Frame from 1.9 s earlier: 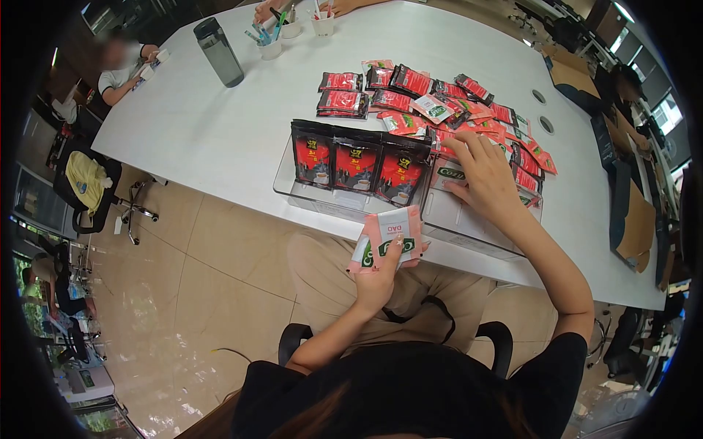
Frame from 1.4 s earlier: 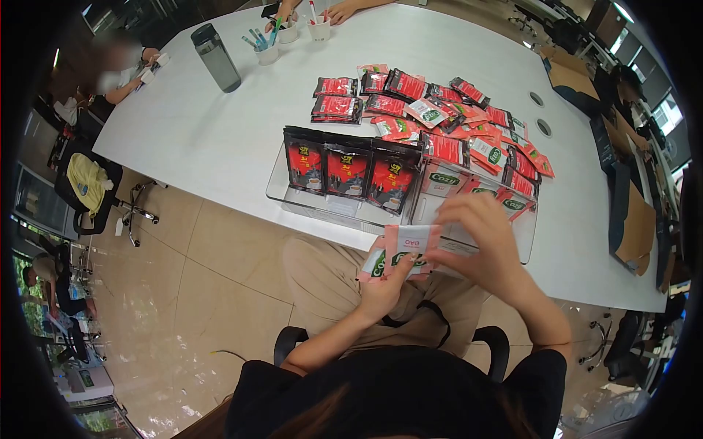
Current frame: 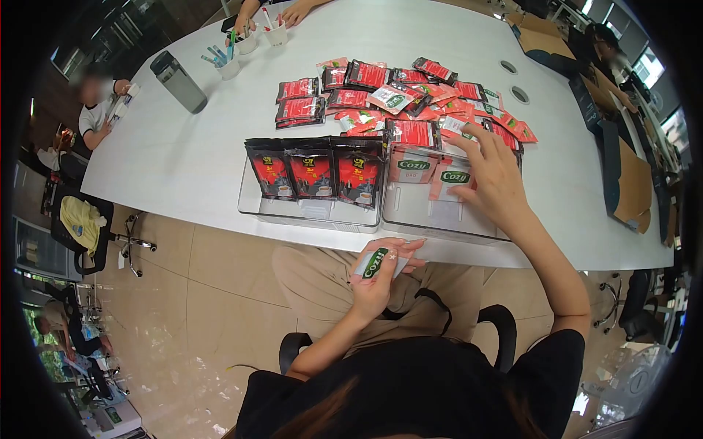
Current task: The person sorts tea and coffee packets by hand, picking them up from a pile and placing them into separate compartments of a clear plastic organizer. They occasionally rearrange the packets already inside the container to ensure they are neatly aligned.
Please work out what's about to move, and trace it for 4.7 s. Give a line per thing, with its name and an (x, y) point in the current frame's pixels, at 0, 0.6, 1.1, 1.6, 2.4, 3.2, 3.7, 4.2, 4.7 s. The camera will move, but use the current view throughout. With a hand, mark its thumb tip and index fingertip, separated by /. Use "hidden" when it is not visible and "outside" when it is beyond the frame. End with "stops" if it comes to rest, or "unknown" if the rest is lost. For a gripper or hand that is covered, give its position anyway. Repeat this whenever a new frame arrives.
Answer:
pale pink Cozy tea packet: (379, 262) (394, 254) (432, 264) (489, 182) stops
left hand: (392, 254)/(398, 240) (413, 262)/(411, 248) (435, 273)/(434, 254) outside unknown
right hand: (460, 184)/(456, 141) (455, 186)/(449, 136) (437, 273)/(437, 252) (498, 196)/(505, 183) (493, 206)/(489, 156) (504, 195)/(526, 155) (534, 218)/(529, 172) (511, 150)/(505, 136) (474, 146)/(460, 125)

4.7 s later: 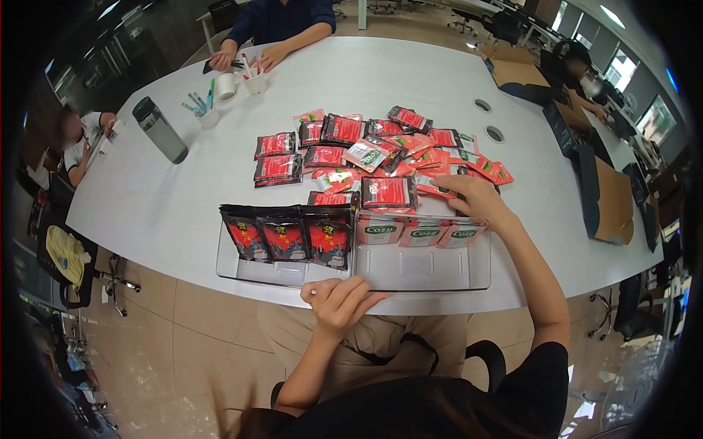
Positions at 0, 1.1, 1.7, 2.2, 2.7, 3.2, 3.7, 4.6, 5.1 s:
red Cozy tea packet: (494, 171) (502, 163) (494, 178) (503, 171) (490, 232) (476, 249) (463, 263) (342, 330) (418, 267)
red Cozy tea packet: hidden hidden hidden hidden hidden hidden hidden (313, 308) (329, 315)
red and white Cozy tea packet: (435, 184) (443, 163) stops
right hand: (449, 198)/(435, 178) (508, 175)/(502, 161) (505, 189)/(498, 170) (513, 177)/(503, 174) (496, 246)/(490, 229) (485, 264)/(485, 243) (460, 280)/(464, 262) (361, 340)/(340, 325) (434, 273)/(426, 260)

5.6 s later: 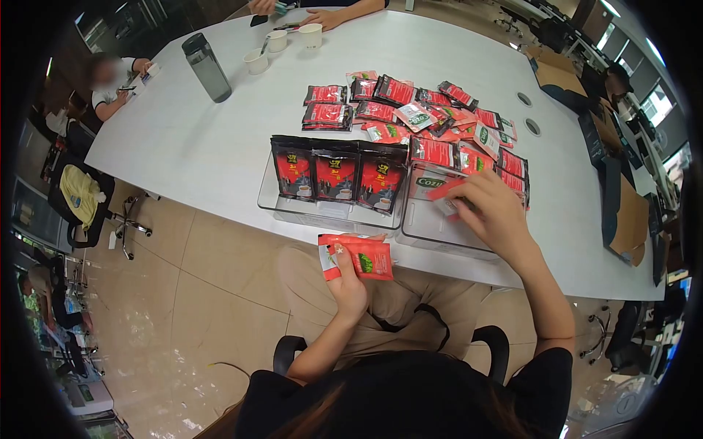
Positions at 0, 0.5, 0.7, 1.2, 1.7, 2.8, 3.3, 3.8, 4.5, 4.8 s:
red Cozy tea packet: (450, 198) (429, 189) stops
red Cozy tea packet: (368, 259) (365, 261) (366, 263) (391, 256) (488, 210) (481, 209) (465, 199) stops
red Cozy tea packet: (331, 256) (326, 257) (325, 259) (352, 257) (381, 256) (396, 263) (396, 267) (411, 264) (458, 279) (458, 264)
left hand: (335, 248)/(345, 235) (332, 250)/(342, 238) (331, 251)/(342, 241) (362, 245)/(377, 233) (394, 253)/(394, 227) (414, 252)/(423, 237) (414, 257)/(425, 242) (428, 268)/(426, 257) (442, 289)/(451, 263) (452, 276)/(452, 260)
right hand: (462, 204)/(456, 194) (432, 191)/(430, 151) (429, 188)/(431, 146) (414, 253)/(426, 213) (508, 222)/(507, 216) (486, 215)/(492, 204) (478, 204)/(486, 177) (466, 219)/(477, 194) (488, 275)/(485, 264) (482, 259)/(480, 231)

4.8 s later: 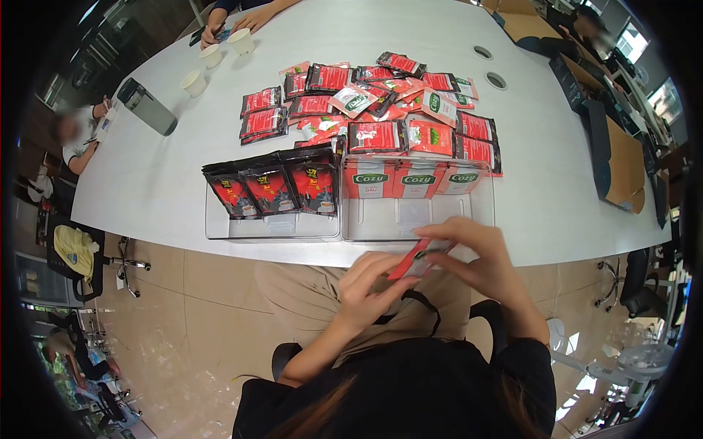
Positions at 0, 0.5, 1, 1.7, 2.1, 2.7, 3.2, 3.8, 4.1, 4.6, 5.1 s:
red Cozy tea packet: (415, 260) (457, 182) (462, 183) (483, 181) stops
black and red coffee packet: hidden hidden (475, 146) (475, 146) (475, 146) (477, 118) (485, 123) (485, 129) (499, 116) (454, 95) (376, 130)
black and red coffee packet: hidden hidden hidden hidden hidden hidden hidden hidden (479, 114) (436, 103) hidden
left hand: (408, 276)/(402, 260) (348, 240)/(325, 220) (359, 247)/(347, 230) (388, 254)/(377, 236) (328, 438)/(417, 404) outside/(412, 431) outside outside outside unknown
right hand: (435, 256)/(424, 226) (469, 192)/(466, 171) (464, 193)/(459, 144) (489, 174)/(489, 142) (484, 164)/(470, 115) (498, 120)/(500, 107) (508, 127)/(515, 116) (490, 145)/(493, 133) (497, 125)/(502, 121) (457, 102)/(455, 94) (386, 147)/(386, 120)

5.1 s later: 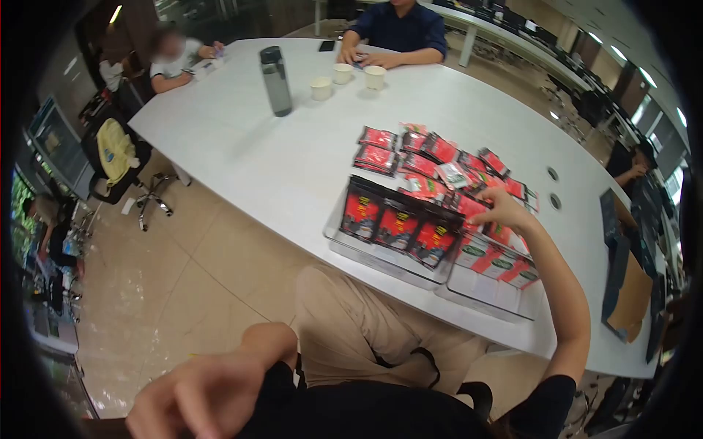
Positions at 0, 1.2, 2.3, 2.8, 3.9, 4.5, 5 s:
black and red coffee packet: (472, 209) (379, 277) (405, 219) (353, 214) (356, 222) stops
black and red coffee packet: hidden hidden (340, 270) (315, 264) (345, 271) (388, 235) (391, 230)
left hand: outside (369, 288)/(384, 269) (314, 279)/(331, 268) (290, 276)/(304, 266) (322, 285)/(319, 267) (321, 280)/(312, 264) (321, 278)/(304, 256)
right hand: (471, 224)/(474, 204) (423, 315)/(411, 301) (419, 220)/(429, 203) (359, 221)/(350, 184) (357, 265)/(372, 249) (398, 228)/(397, 208) (391, 243)/(382, 180)

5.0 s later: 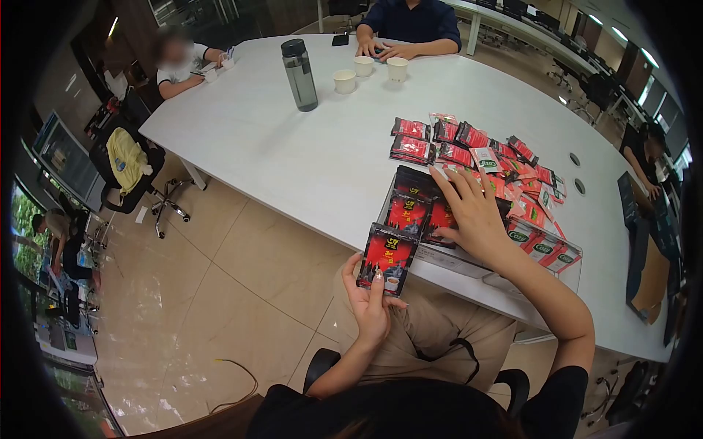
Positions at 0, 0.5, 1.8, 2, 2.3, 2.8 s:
black and red coffee packet: (388, 259) (397, 263) (493, 218) (483, 229) (476, 233) (472, 230)
left hand: (377, 274)/(355, 252) (389, 280)/(337, 253) (404, 282)/(400, 266) (402, 276)/(399, 266) (398, 275)/(397, 268) (390, 273)/(388, 265)
right hand: (441, 233)/(435, 170) (432, 239)/(435, 195) (502, 227)/(508, 208) (486, 239)/(484, 216) (480, 244)/(474, 184) (481, 239)/(472, 179)

